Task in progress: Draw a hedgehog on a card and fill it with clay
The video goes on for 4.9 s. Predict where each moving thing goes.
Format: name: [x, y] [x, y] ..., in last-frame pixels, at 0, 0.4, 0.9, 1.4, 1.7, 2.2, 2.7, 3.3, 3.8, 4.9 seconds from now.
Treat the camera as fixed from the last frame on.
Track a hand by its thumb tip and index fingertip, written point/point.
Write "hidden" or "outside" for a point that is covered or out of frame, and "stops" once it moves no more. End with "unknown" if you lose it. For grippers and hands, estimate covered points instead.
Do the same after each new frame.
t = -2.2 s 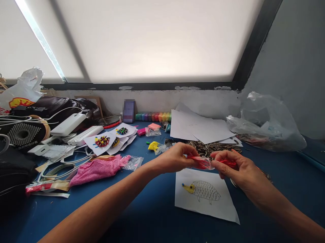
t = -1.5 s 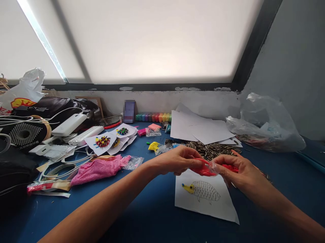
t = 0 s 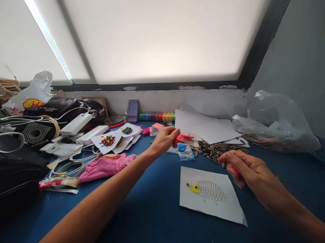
red clay lump: [233, 171] [237, 170] [242, 170] [235, 176] [236, 174] [233, 175] [227, 178] [233, 170] [229, 171] [229, 170]
clear packet of red clay: [183, 139] [171, 141] stops
yellow clay lump: hidden hidden hidden [215, 162] [216, 161] [214, 163] [208, 167] [213, 159] [211, 160] [210, 160]
clear packet of yellow clay: [161, 146] [161, 146] [161, 146] [161, 146] [168, 147] [181, 148] [195, 149] [200, 155] [200, 156] [198, 158]
left hand: [182, 128]/[180, 139] [167, 136]/[164, 128] [182, 134]/[184, 138] [213, 155]/[215, 153] [166, 150]/[166, 148] [159, 142]/[160, 146] [193, 153]/[195, 149] [202, 159]/[202, 155] [200, 160]/[202, 158] [199, 160]/[204, 160]
right hand: [225, 151]/[218, 163] [223, 154]/[219, 163] [218, 157]/[217, 168] [212, 166]/[212, 161] [211, 164]/[211, 162] [209, 166]/[208, 164] [205, 172]/[202, 167] [211, 159]/[206, 159] [207, 160]/[203, 161] [208, 160]/[202, 161]

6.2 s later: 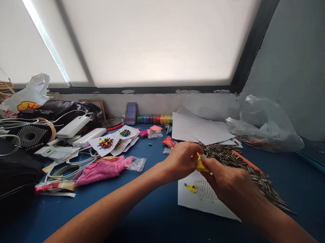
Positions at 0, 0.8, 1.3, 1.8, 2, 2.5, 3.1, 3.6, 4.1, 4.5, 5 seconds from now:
red clay lump: hidden hidden hidden hidden hidden [239, 165] [234, 170] [224, 165] [216, 160] [206, 160] [205, 159]
yellow clay lump: [202, 165] [202, 158] [209, 157] [211, 155] [213, 155] [209, 157] [202, 154] [179, 151] [163, 150] stops
clear packet of yellow clay: [200, 159] [200, 157] [207, 155] [207, 156] [209, 156] [204, 160] [198, 158] [165, 157] [159, 150] stops
left hand: [195, 155]/[202, 156] [195, 158]/[199, 161] [207, 161]/[213, 153] [209, 154]/[211, 154] [211, 157]/[214, 153] [216, 161]/[215, 153] [214, 157]/[213, 150] [172, 154]/[176, 155] [211, 158]/[211, 163] [212, 158]/[215, 161] [211, 159]/[212, 163]
right hand: [203, 170]/[202, 168] [221, 172]/[196, 158] [214, 164]/[203, 154] [216, 158]/[206, 154] [218, 154]/[211, 153] [217, 158]/[210, 157] [212, 162]/[203, 159] [216, 157]/[214, 163] [210, 160]/[206, 155] [203, 168]/[197, 153] [209, 167]/[206, 155]

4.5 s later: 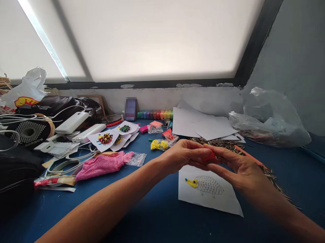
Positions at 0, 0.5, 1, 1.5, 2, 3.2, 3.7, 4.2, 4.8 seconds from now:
red clay lump: [209, 155] [208, 154] [209, 158] [214, 162] [214, 165] [216, 160] [217, 163] [221, 162] [216, 163]
left hand: [215, 153]/[218, 156] [214, 154]/[214, 158] [219, 161]/[215, 155] [222, 170]/[220, 162] [228, 178]/[219, 174] [227, 170]/[220, 169] [225, 156]/[218, 164] [226, 164]/[225, 165] [224, 171]/[216, 171]
right hand: [206, 163]/[200, 148] [211, 162]/[208, 150] [218, 160]/[217, 162] [218, 164]/[215, 170] [218, 164]/[215, 171] [221, 160]/[219, 166] [224, 159]/[217, 164] [217, 166]/[219, 173] [220, 163]/[216, 166]

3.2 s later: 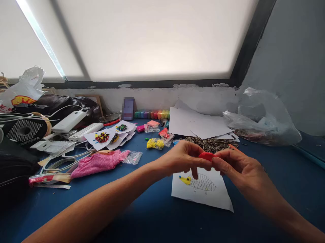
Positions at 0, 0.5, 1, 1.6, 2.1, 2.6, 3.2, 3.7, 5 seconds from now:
red clay lump: [207, 157] [208, 159] [212, 158] [207, 160] [210, 160] [208, 155] [207, 157] [206, 158] [212, 160]
left hand: [217, 165]/[211, 166] [215, 153]/[209, 160] [216, 160]/[216, 162] [215, 167]/[208, 167] [218, 165]/[210, 167] [219, 162]/[214, 160] [213, 154]/[210, 160] [214, 156]/[211, 159] [215, 168]/[212, 164]
right hand: [211, 156]/[210, 162] [214, 155]/[209, 161] [208, 163]/[211, 170] [210, 159]/[207, 163] [217, 155]/[207, 161] [212, 156]/[209, 164] [216, 155]/[210, 156] [212, 159]/[203, 150] [214, 156]/[210, 161]

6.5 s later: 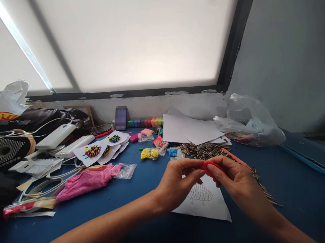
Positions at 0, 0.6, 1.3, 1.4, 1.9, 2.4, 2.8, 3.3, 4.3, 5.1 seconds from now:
red clay lump: [209, 167] [212, 174] [206, 177] [207, 177] [200, 170] [203, 176] [205, 179] [205, 173] [209, 177] [205, 174]
left hand: [208, 172]/[210, 166] [209, 173]/[209, 173] [206, 171]/[209, 176] [206, 171]/[206, 176] [209, 175]/[207, 168] [212, 181]/[212, 184] [212, 188]/[211, 193] [203, 164]/[214, 182] [212, 178]/[211, 188] [205, 170]/[206, 177]
right hand: [206, 164]/[204, 168] [205, 167]/[203, 176] [207, 171]/[197, 172] [206, 173]/[196, 175] [205, 167]/[201, 175] [203, 171]/[200, 174] [200, 173]/[200, 184] [206, 165]/[205, 173] [206, 166]/[200, 175] [207, 165]/[199, 162]

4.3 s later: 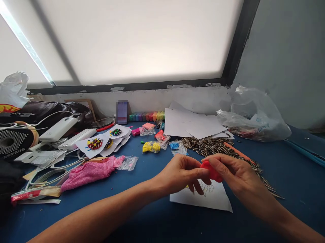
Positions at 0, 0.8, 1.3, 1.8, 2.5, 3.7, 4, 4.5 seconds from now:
red clay lump: [212, 171] [207, 167] [203, 166] [201, 166] [197, 161] [202, 162] [202, 165] [206, 169]
left hand: [215, 172]/[213, 181] [208, 164]/[209, 170] [207, 159]/[207, 168] [208, 162]/[206, 171] [203, 155]/[204, 162] [204, 158]/[202, 160] [204, 159]/[203, 161] [210, 171]/[206, 169]
right hand: [209, 160]/[203, 168] [211, 158]/[201, 156] [205, 168]/[203, 172] [203, 172]/[200, 175] [208, 163]/[199, 150] [207, 160]/[210, 176] [205, 165]/[204, 172] [206, 161]/[205, 173]

